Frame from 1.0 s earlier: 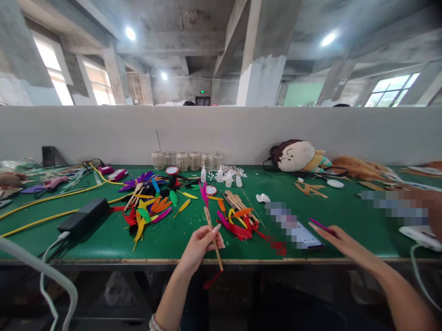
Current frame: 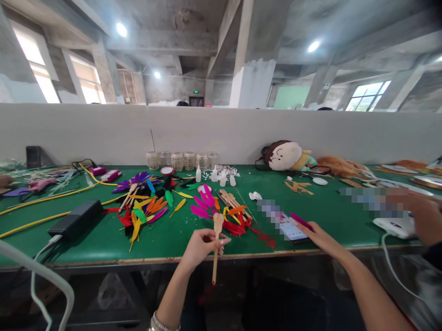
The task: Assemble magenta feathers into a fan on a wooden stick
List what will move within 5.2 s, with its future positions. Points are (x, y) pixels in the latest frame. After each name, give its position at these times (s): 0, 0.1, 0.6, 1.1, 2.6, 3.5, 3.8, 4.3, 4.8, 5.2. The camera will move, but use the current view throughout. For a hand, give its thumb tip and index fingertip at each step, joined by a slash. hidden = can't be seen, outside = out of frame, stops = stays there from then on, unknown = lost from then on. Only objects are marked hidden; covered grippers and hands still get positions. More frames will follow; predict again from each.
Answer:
wooden stick with magenta feather fan: (217, 220) (218, 220) (216, 217) (215, 219) (216, 221) (204, 211) (205, 207) (202, 209) stops
single magenta feather: (300, 221) (303, 219) (293, 196) (234, 197) (226, 193) (221, 195) (218, 191) (214, 191) stops
left hand: (228, 240)/(227, 240) (227, 241)/(227, 239) (223, 232)/(224, 237) (222, 232)/(223, 237) (223, 233)/(225, 242) (212, 224)/(216, 220) (191, 196)/(195, 200) (196, 196)/(197, 200) (196, 196)/(193, 206) (197, 199)/(198, 204)
right hand: (296, 222)/(305, 231) (296, 219)/(305, 228) (276, 198)/(254, 200) (220, 203)/(217, 203) (218, 201)/(220, 188) (214, 235)/(215, 243) (216, 223)/(217, 236) stops

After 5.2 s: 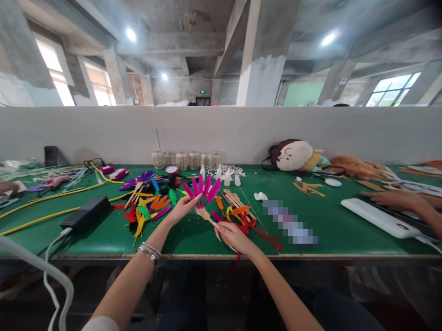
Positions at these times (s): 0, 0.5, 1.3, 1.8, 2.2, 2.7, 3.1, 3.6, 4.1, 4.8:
left hand: (199, 197)/(201, 203) (199, 198)/(202, 201) (199, 198)/(202, 200) (200, 199)/(202, 201) (200, 199)/(200, 204) (201, 200)/(201, 205) (200, 198)/(202, 195) (201, 201)/(206, 205) (203, 205)/(209, 209) (204, 206)/(210, 210)

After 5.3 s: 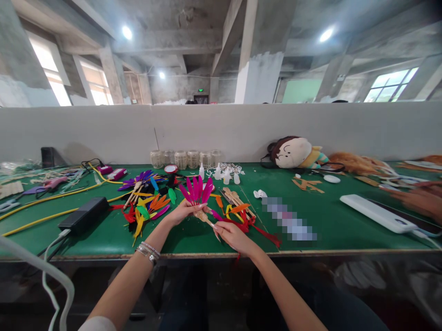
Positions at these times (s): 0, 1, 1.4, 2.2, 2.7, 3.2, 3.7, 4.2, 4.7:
left hand: (204, 206)/(208, 211) (203, 202)/(209, 205) (203, 204)/(207, 206) (202, 202)/(205, 202) (203, 204)/(206, 206) (203, 205)/(206, 207) (203, 206)/(205, 208) (204, 205)/(209, 208) (204, 207)/(209, 213)

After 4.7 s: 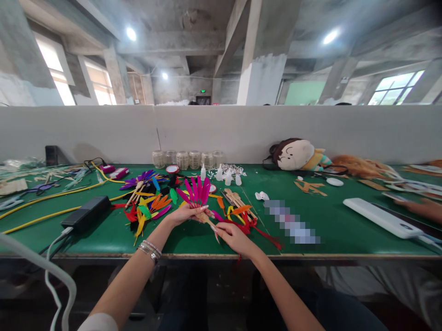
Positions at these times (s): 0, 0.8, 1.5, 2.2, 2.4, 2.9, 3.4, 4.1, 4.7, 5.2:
wooden stick with magenta feather fan: (201, 213) (200, 212) (200, 213) (201, 213) (201, 213) (201, 215) (201, 214) (201, 212) (227, 191) (206, 194)
single magenta feather: (205, 191) (205, 190) (205, 191) (205, 191) (204, 191) (203, 193) (203, 192) (204, 191) (206, 188) (184, 200)
left hand: (205, 208)/(211, 213) (201, 203)/(210, 212) (203, 206)/(210, 213) (205, 207)/(211, 214) (204, 206)/(211, 213) (205, 210)/(210, 216) (205, 209)/(209, 214) (201, 202)/(211, 213) (203, 201)/(204, 206) (177, 182)/(193, 187)
right hand: (213, 229)/(217, 238) (214, 228)/(216, 237) (214, 228)/(217, 238) (214, 227)/(218, 238) (214, 227)/(217, 237) (214, 228)/(217, 239) (214, 227)/(218, 239) (214, 226)/(219, 237) (230, 215)/(230, 216) (217, 215)/(218, 217)

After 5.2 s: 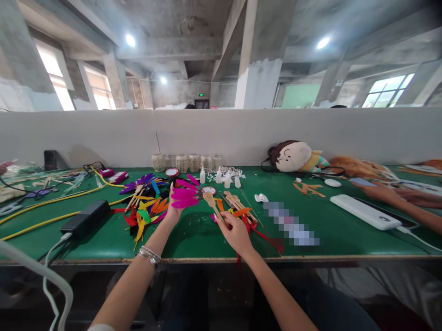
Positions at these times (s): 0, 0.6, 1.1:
left hand: (177, 185)/(192, 190) (166, 183)/(183, 178) (157, 183)/(172, 177)

